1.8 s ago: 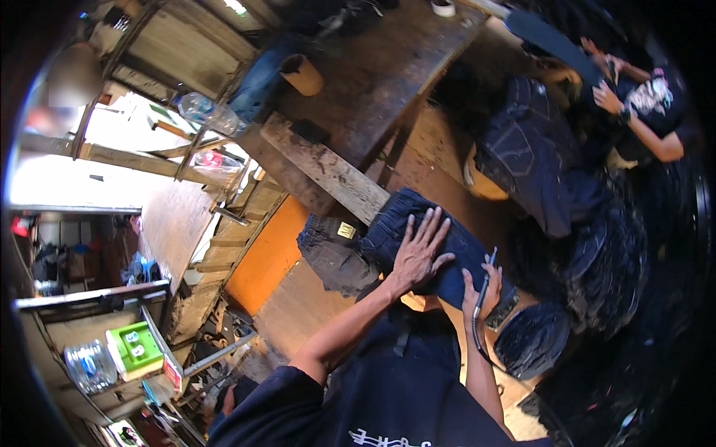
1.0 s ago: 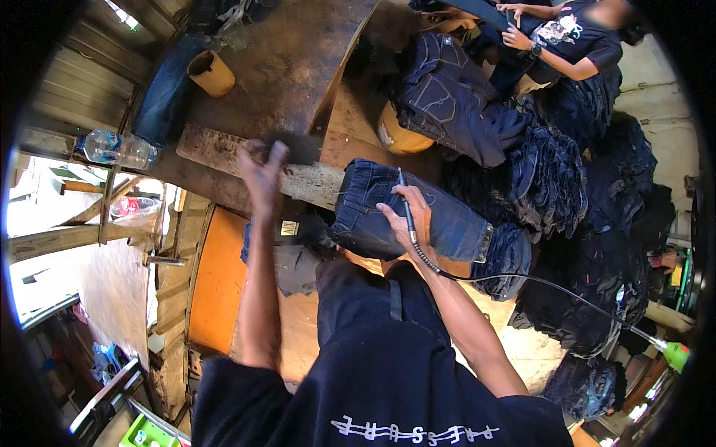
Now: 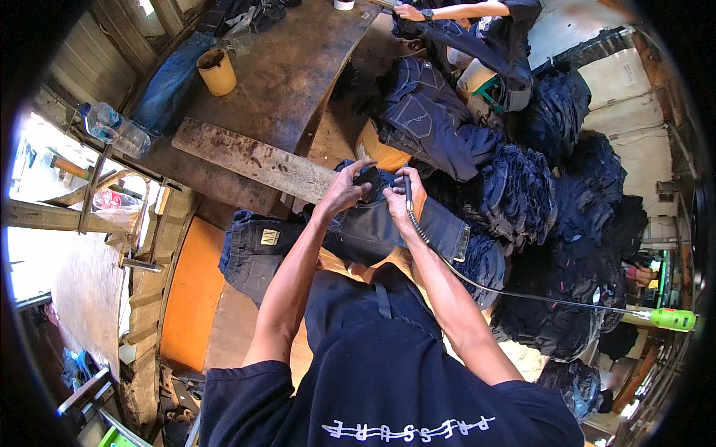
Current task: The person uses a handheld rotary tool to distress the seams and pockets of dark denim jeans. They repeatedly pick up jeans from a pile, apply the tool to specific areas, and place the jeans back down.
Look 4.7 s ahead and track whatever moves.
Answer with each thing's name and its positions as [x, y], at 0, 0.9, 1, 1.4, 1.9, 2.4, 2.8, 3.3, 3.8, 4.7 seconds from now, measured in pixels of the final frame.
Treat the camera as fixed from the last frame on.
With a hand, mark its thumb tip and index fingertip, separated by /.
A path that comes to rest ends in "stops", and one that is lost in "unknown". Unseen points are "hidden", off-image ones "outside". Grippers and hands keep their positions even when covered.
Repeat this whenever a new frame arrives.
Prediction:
rotary tool handpiece with flexible shaft: [407, 194] [404, 199] [404, 199] [396, 213] [394, 221] [394, 218] [394, 218] [394, 218] [395, 218] [406, 210]
dark blue denim shorts: [392, 221] [392, 217] [392, 215] [383, 211] stops
left hand: [370, 188]/[367, 157] [360, 200]/[360, 185] [367, 206]/[358, 183] [371, 214]/[357, 182] [375, 213]/[357, 179] [374, 214]/[356, 180] [374, 214]/[356, 180] [374, 213]/[356, 180] [375, 213]/[356, 180] [382, 207]/[356, 174]
right hand: [387, 189]/[397, 174] [378, 202]/[389, 188] [378, 202]/[388, 188] [391, 214]/[389, 200] [388, 220]/[384, 207] [389, 218]/[384, 206] [390, 218]/[384, 205] [390, 218]/[386, 205] [391, 218]/[386, 205] [400, 209]/[394, 198]

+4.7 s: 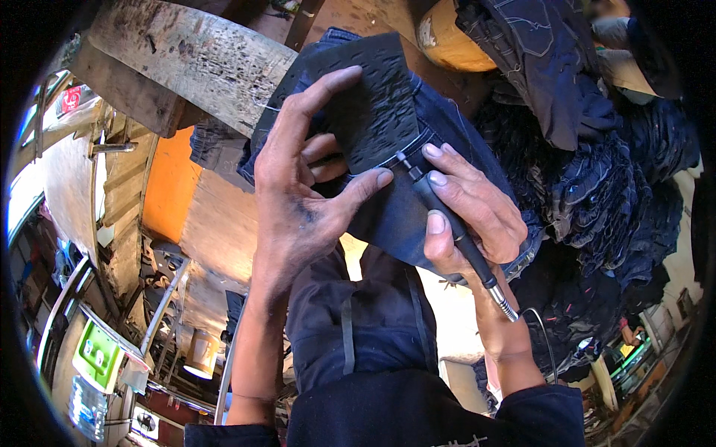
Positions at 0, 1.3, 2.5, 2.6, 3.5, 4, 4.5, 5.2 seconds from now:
rotary tool handpiece with flexible shaft: [447, 221] [442, 217] [467, 212] [466, 212] [462, 209] [463, 207] [477, 196] [508, 198]
dark blue denim shorts: [403, 173] [399, 175] [417, 174] [417, 173] [418, 168] [419, 169] [418, 167] [421, 173]
left hand: [395, 180]/[351, 76] [397, 183]/[346, 71] [410, 171]/[351, 70] [409, 169]/[352, 68] [409, 167]/[350, 59] [408, 167]/[350, 59] [409, 168]/[349, 59] [398, 161]/[333, 55]
right hand: [435, 207]/[435, 175] [431, 205]/[432, 171] [453, 199]/[454, 162] [453, 198]/[454, 160] [449, 196]/[447, 159] [449, 194]/[448, 158] [465, 189]/[468, 149] [518, 200]/[519, 156]

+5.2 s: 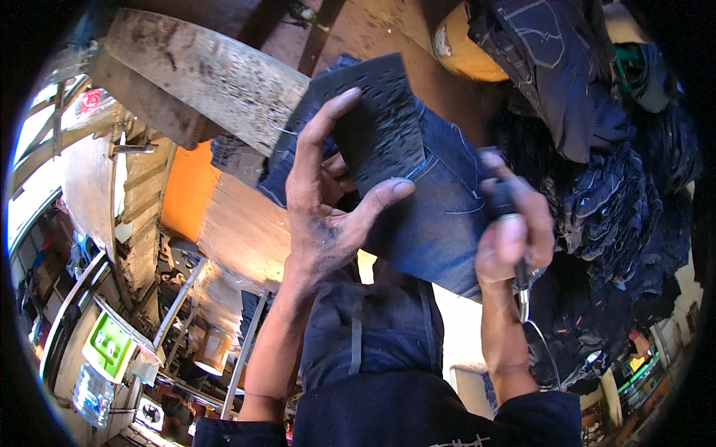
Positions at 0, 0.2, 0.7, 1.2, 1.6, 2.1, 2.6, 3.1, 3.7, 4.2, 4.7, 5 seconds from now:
rotary tool handpiece with flexible shaft: [507, 218] [547, 271] [524, 260] [528, 265] [505, 171] [501, 268] [472, 287] [474, 281] [480, 272] [471, 285] [532, 241] [505, 228]
black scuffed rubber pad: [375, 123] [203, 60] outside outside outside hidden hidden hidden hidden hidden hidden hidden
dark blue denim shorts: [423, 196] [408, 194] [410, 196] [398, 208] [319, 148] [347, 146] [360, 160] [362, 165] [361, 167] [362, 167] [331, 143] [331, 158]
left hand: [403, 184]/[342, 87] [230, 87]/[166, 49] [216, 25]/[176, 7] [286, 154]/[275, 137] [407, 193]/[415, 125] [472, 128]/[479, 110] [472, 126]/[467, 113] [475, 129]/[468, 115] [468, 126]/[473, 112] [474, 123]/[479, 113] [477, 136]/[490, 118] [387, 246]/[339, 213]
right hand: [517, 220]/[519, 177] [565, 257]/[556, 221] [512, 232]/[534, 223] [500, 229]/[533, 217] [477, 147]/[492, 129] [493, 259]/[497, 237] [460, 278]/[455, 265] [462, 273]/[459, 257] [467, 263]/[466, 244] [461, 278]/[455, 262] [505, 225]/[516, 200] [461, 216]/[490, 190]

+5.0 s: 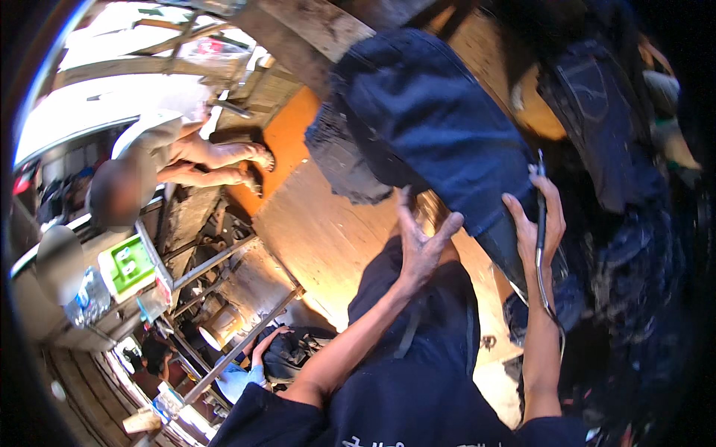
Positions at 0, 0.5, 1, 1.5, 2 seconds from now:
rotary tool handpiece with flexible shaft: [541, 212] [541, 218] [498, 269] stops
dark blue denim shorts: [431, 129] [438, 140] [447, 156] stops
left hand: [454, 202]/[422, 177] [455, 232]/[454, 230] [461, 234]/[460, 224] [462, 234]/[461, 229] [462, 234]/[460, 230]
right hand: [509, 199]/[532, 179] [519, 202]/[530, 189] [491, 263]/[493, 246] [493, 261]/[495, 245] [499, 258]/[502, 241]

